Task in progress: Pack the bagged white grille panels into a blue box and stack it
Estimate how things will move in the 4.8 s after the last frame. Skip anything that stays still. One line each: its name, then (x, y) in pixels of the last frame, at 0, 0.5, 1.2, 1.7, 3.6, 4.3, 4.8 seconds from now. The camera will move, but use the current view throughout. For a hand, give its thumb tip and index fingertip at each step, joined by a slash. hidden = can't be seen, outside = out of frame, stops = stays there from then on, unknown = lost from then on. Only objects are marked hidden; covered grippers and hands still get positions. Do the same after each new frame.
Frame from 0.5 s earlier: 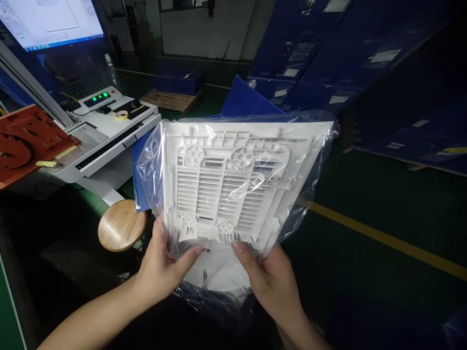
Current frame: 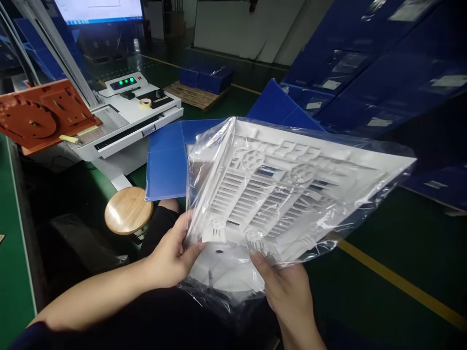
bagged white grille panel: (252, 219) (240, 219) (210, 216) (210, 187) hidden hidden hidden
left hand: (203, 244)/(203, 211) (208, 228)/(200, 210) (189, 232)/(191, 225) (197, 202)/(201, 194) (253, 224)/(247, 219) (244, 223)/(239, 218) (265, 236)/(256, 227)
right hand: (251, 249)/(257, 228) (238, 250)/(249, 225) (229, 238)/(231, 219) (209, 247)/(209, 232) unknown

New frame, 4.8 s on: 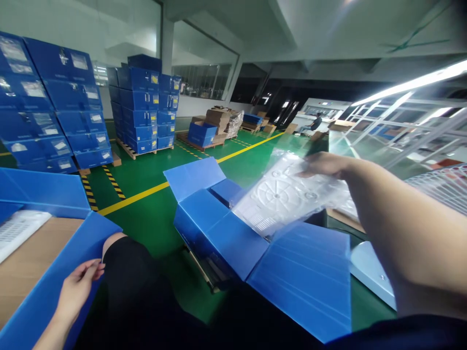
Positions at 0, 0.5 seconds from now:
bagged white grille panel: (281, 197) (291, 178)
left hand: (100, 261)/(99, 260) (167, 223)/(170, 219)
right hand: (299, 170)/(300, 171) (320, 146)/(314, 148)

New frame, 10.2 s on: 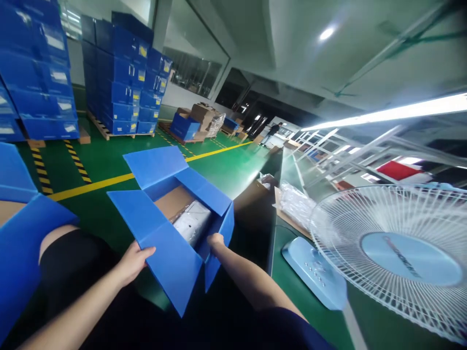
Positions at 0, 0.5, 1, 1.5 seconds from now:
bagged white grille panel: (192, 223) (205, 232) (216, 240) (216, 240)
open blue box with flaps: (179, 222) (202, 237) (202, 236) (209, 222)
left hand: (160, 249)/(156, 242) (173, 265)/(169, 274) (165, 280)/(162, 307) (149, 246)/(147, 255)

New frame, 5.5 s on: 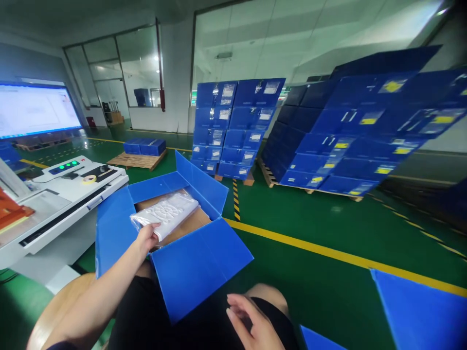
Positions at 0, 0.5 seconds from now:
bagged white grille panel: (166, 214) (188, 226)
left hand: (161, 224)/(161, 218) (170, 283)/(167, 250)
right hand: (232, 308)/(227, 300) (191, 253)/(190, 237)

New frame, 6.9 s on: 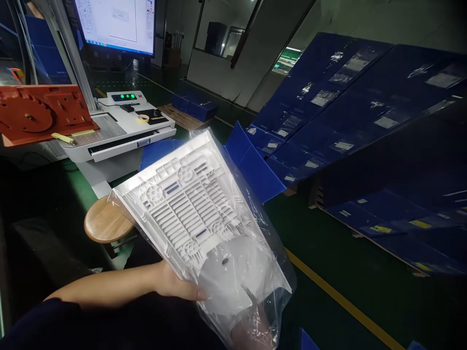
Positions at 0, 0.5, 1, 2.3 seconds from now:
bagged white grille panel: (208, 238) (207, 239) (219, 250) (205, 251)
left hand: (204, 303)/(220, 293) (189, 266)/(200, 248) (202, 315)/(224, 318) (198, 323)/outside

